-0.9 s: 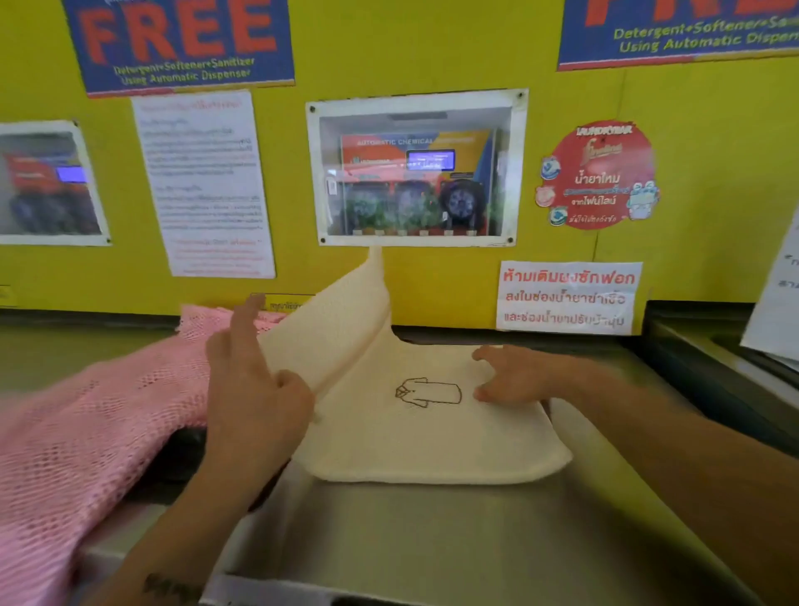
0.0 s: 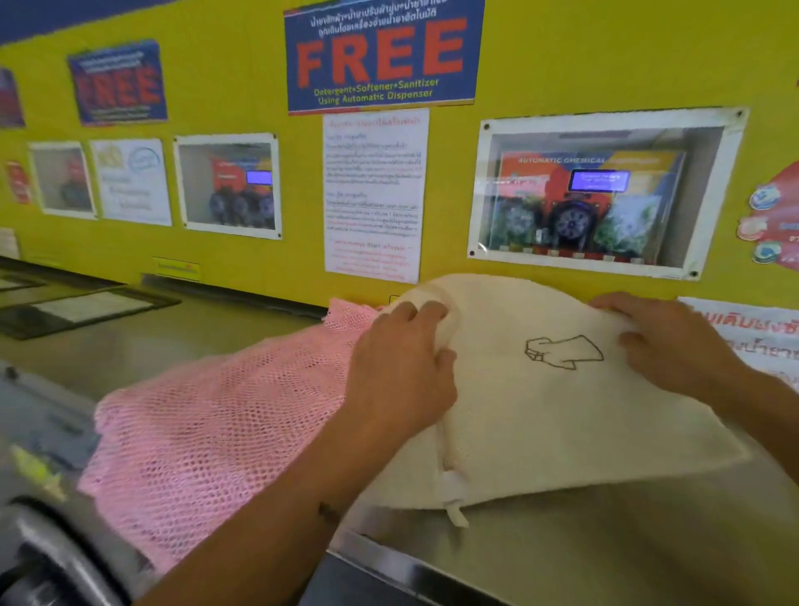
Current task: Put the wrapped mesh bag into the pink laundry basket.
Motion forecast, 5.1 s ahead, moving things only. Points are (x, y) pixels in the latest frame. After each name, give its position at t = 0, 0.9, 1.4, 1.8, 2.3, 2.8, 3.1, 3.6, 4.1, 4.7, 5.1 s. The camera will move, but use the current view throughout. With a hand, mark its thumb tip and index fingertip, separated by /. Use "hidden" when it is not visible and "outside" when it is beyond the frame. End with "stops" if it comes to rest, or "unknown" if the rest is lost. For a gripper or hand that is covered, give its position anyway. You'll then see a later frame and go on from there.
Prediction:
cream laundry bag with shirt print: (531, 387) (302, 390) (253, 387) (267, 382) (263, 367) hidden hidden hidden hidden hidden hidden
pink mesh laundry bag: (231, 431) (231, 431) (231, 431) (203, 486) (226, 434) (292, 347) (328, 341) (355, 367) (308, 378) (261, 399) (120, 459)
left hand: (454, 342)/(446, 297) (237, 403)/(228, 395) (142, 438)/(192, 409) (161, 522)/(193, 411) (147, 457)/(192, 395) (256, 300)/(260, 285) (304, 271)/(315, 253) (338, 355)/(329, 332) (251, 329)/(268, 306) (190, 373)/(157, 339) outside
right hand: (626, 340)/(592, 306) (329, 388)/(321, 369) (159, 461)/(211, 401) (211, 555)/(183, 413) (246, 454)/(201, 416) (348, 321)/(333, 298) (372, 295)/(374, 261) (367, 332)/(360, 326) (320, 343)/(332, 314) (284, 370)/(280, 322) (163, 403)/(118, 358)

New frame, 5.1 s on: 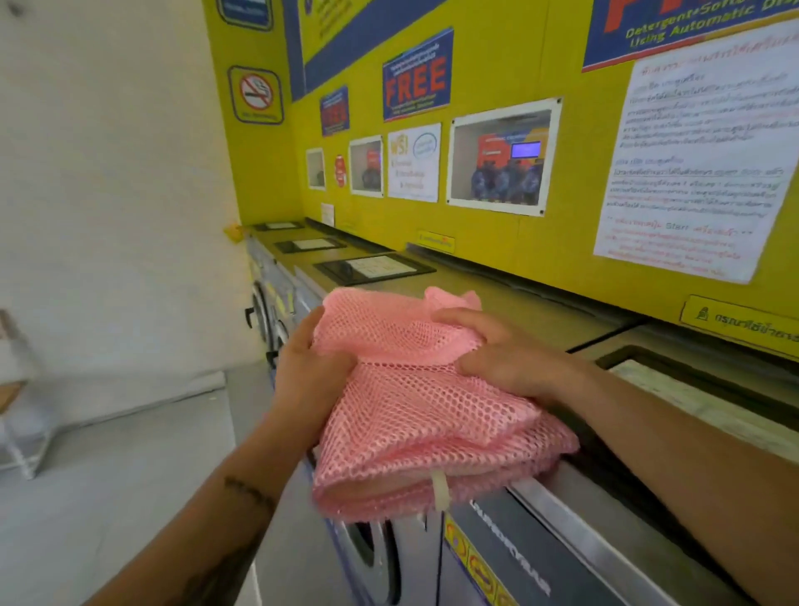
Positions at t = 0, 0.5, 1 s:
pink mesh laundry bag: (418, 400) (168, 551) outside
left hand: (341, 355)/(330, 303) (117, 499)/(115, 448) outside
right hand: (454, 363)/(424, 316) (244, 505)/(232, 457) outside

